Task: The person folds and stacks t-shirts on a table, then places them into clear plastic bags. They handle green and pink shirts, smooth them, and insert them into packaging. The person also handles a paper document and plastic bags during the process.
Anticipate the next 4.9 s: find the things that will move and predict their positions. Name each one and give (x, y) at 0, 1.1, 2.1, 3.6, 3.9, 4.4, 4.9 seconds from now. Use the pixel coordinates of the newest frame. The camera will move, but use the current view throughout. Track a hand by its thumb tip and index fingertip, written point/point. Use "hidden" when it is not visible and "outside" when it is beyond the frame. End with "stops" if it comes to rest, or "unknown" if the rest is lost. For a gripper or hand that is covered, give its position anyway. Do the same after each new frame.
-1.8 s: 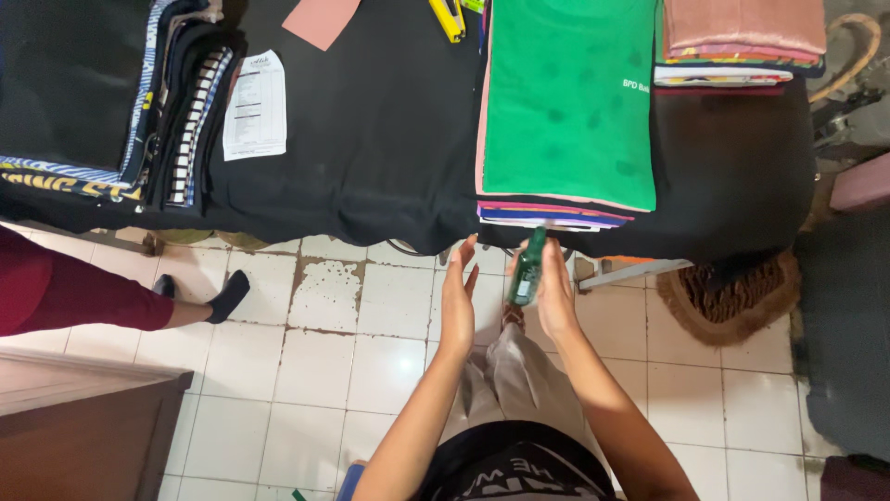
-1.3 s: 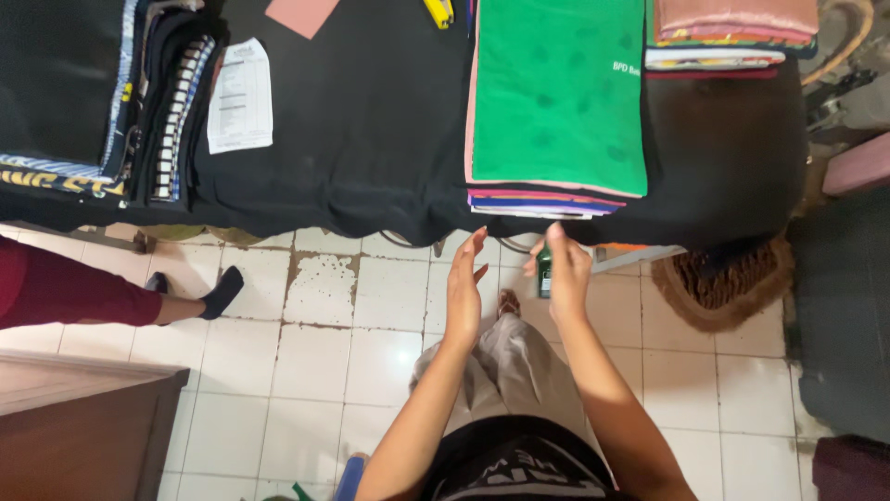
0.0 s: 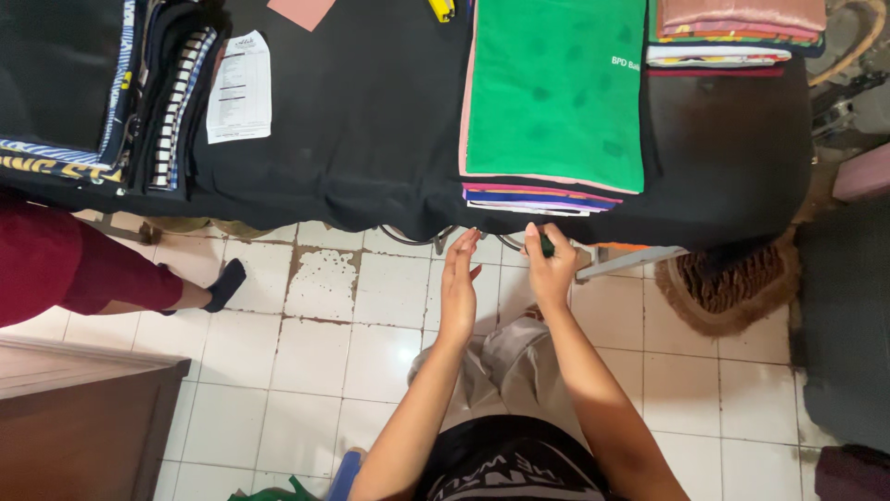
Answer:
small dark green spray bottle: (545, 244) (697, 142) outside outside outside outside outside
left hand: (462, 246)/(472, 229) (496, 172)/(500, 150) (659, 41)/outside (615, 63)/(560, 26) (528, 117)/(492, 90) (463, 115)/(444, 104) (563, 60)/(526, 34)
right hand: (528, 227)/(528, 240) (668, 97)/(664, 146) outside outside (483, 7)/outside outside (671, 73)/(717, 23)

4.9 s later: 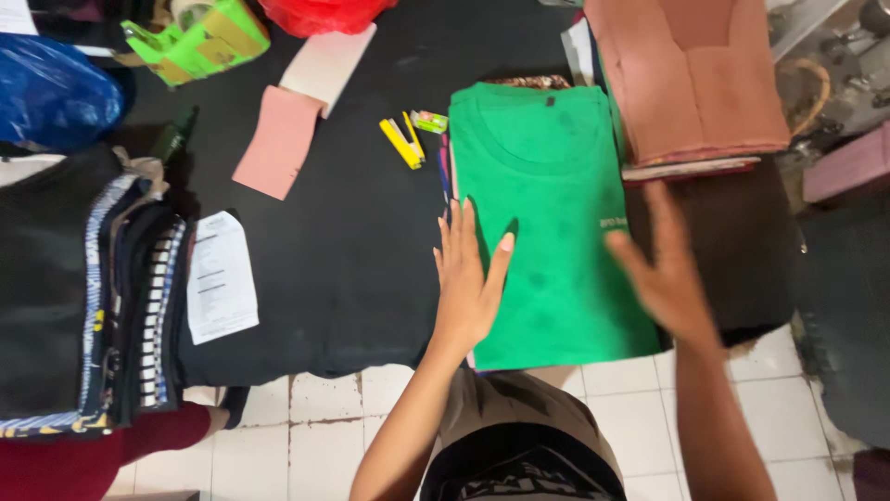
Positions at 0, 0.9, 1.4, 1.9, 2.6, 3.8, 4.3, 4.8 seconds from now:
small dark green spray bottle: (174, 136) (174, 136) (174, 136) (174, 136) (174, 136) (229, 211) (298, 182) (377, 194)
stack of folded clothes topped by a green t-shirt: (545, 225) (529, 203) (546, 219) (532, 216) (704, 167) stops
left hand: (508, 242)/(463, 203) (437, 222)/(445, 238) (455, 217)/(468, 213) (431, 221)/(458, 221) (382, 215)/(369, 191) (252, 235)/(209, 209) (313, 187)/(305, 167) (380, 179)/(382, 145)
right hand: (615, 241)/(652, 189) (604, 199)/(572, 208) (604, 193)/(568, 207) (593, 195)/(558, 204) (546, 202)/(580, 148) (343, 186)/(310, 152) (325, 213)/(314, 157) (394, 230)/(384, 153)

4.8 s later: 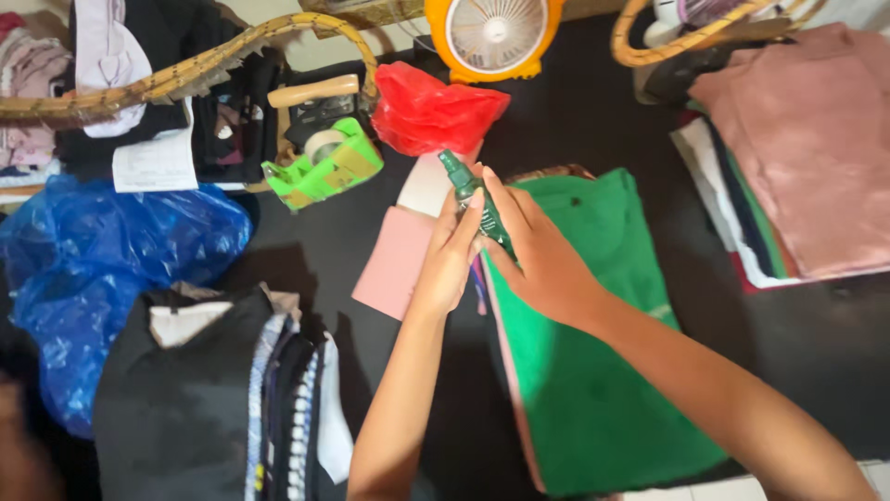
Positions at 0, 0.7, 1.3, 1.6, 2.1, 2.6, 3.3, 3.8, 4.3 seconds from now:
small dark green spray bottle: (480, 206) outside outside outside outside outside outside outside outside
stack of folded clothes topped by a pink satin garment: (800, 156) (800, 156) (800, 156) (800, 156) outside outside outside outside outside
left hand: (478, 197)/(479, 167) outside/(792, 301) (770, 256)/(708, 253) (790, 234)/(734, 255) (865, 218)/(772, 230) (806, 263)/(720, 272) (818, 325)/(734, 323) (814, 331)/(756, 326) outside
right hand: (486, 247)/(490, 169) (806, 382)/(829, 322) outside outside outside outside outside outside outside

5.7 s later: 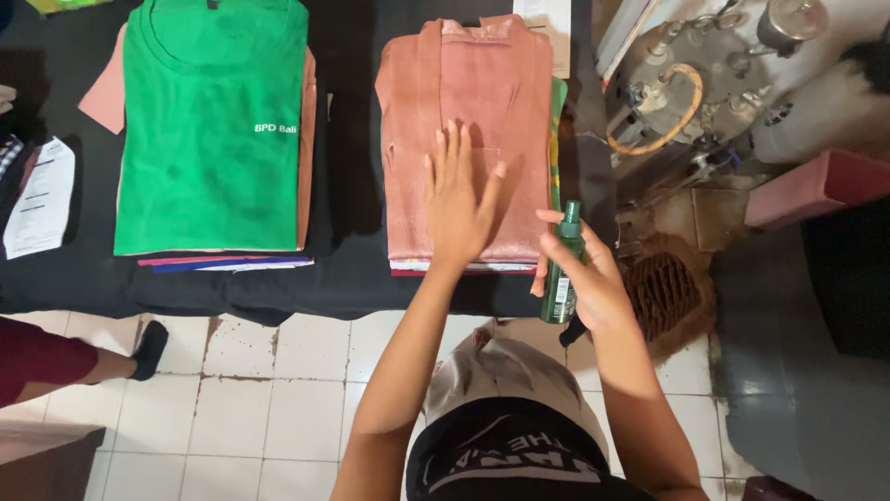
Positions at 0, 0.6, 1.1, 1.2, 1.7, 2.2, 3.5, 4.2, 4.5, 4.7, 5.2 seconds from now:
small dark green spray bottle: (562, 271) (538, 296) (505, 308) (507, 308) (596, 154) (623, 64) hidden (658, 152) (538, 251) (434, 249) (421, 207)
left hand: (499, 169)/(463, 125) (536, 278)/(534, 246) (517, 286)/(504, 263) (518, 287)/(507, 266) (501, 266)/(501, 243) (513, 226)/(500, 198) (551, 212)/(523, 165) (523, 239)/(503, 199) (446, 252)/(428, 216) (358, 260)/(339, 225) (305, 275)/(303, 244)
right hand: (551, 237)/(541, 213) (564, 226)/(519, 264) (533, 238)/(493, 285) (532, 237)/(494, 279) (571, 134)/(583, 171) (591, 44)/(608, 83) (637, 100)/(626, 138) (681, 108)/(642, 134) (551, 222)/(531, 222) (404, 240)/(407, 252) (397, 184)/(422, 214)

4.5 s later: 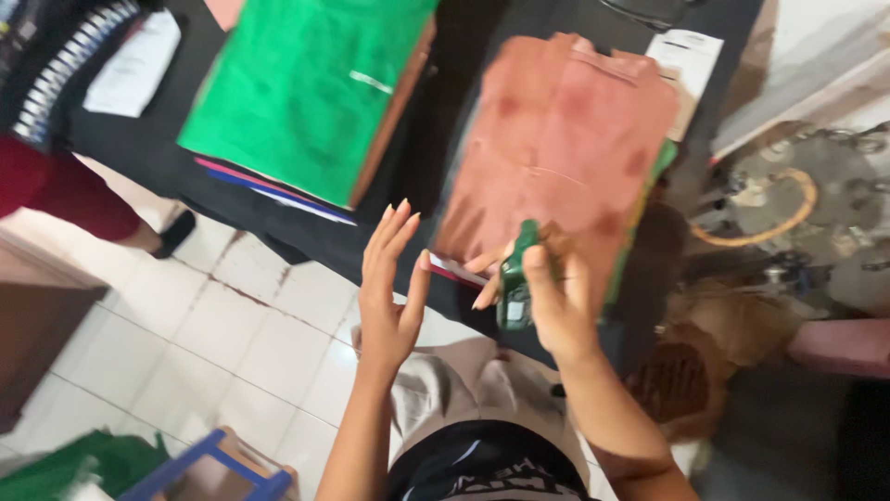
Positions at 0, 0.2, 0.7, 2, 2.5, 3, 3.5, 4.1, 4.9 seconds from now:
small dark green spray bottle: (517, 278) (413, 251) (433, 213) (311, 293) (187, 145) outside stops
left hand: (426, 257)/(415, 218) (343, 245)/(332, 207) (293, 247)/(299, 217) (298, 332)/(303, 277) (119, 235)/(108, 197) (120, 182)/(103, 148) (296, 238)/(297, 187) (530, 311)/(522, 243) (665, 160)/(635, 108)
right hand: (531, 252)/(515, 248) (393, 237)/(396, 250) (410, 184)/(428, 218) (275, 302)/(282, 270) (189, 131)/(208, 121) (177, 120)/(192, 86) (302, 234)/(323, 188) (534, 303)/(574, 259) (700, 132)/(707, 89)

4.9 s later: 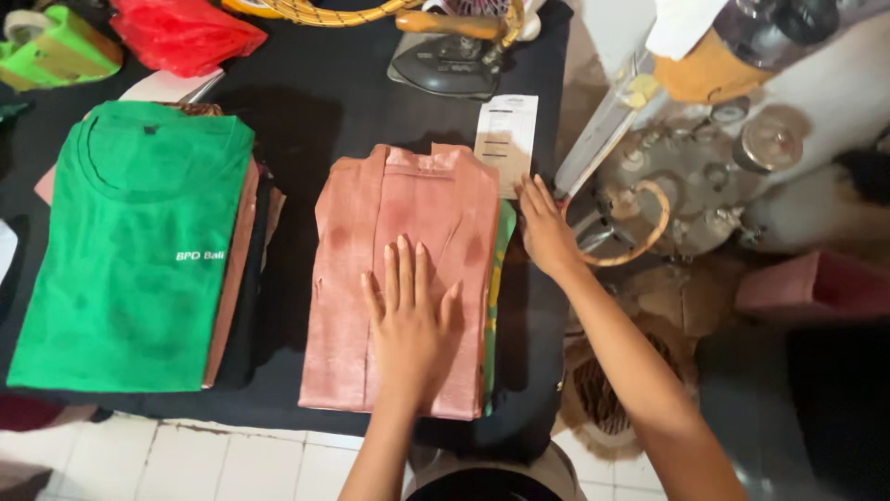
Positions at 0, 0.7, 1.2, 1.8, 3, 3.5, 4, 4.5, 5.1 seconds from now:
white paper receipt: (506, 143) (506, 143) (506, 143) (544, 155) (410, 295) (405, 292) stops
left hand: (454, 291)/(416, 246) (457, 284)/(420, 238) (458, 287)/(423, 241) (455, 289)/(420, 242) (356, 320)/(337, 281) (365, 315)/(358, 281) (423, 293)/(395, 247) (413, 293)/(400, 246) (396, 287)/(390, 247)
right hand: (527, 220)/(521, 184) (540, 203)/(543, 184) (533, 200)/(525, 179) (568, 193)/(561, 171) (403, 388)/(396, 348) (422, 313)/(426, 272) (458, 283)/(455, 257) (423, 324)/(428, 286) (406, 307)/(406, 259)

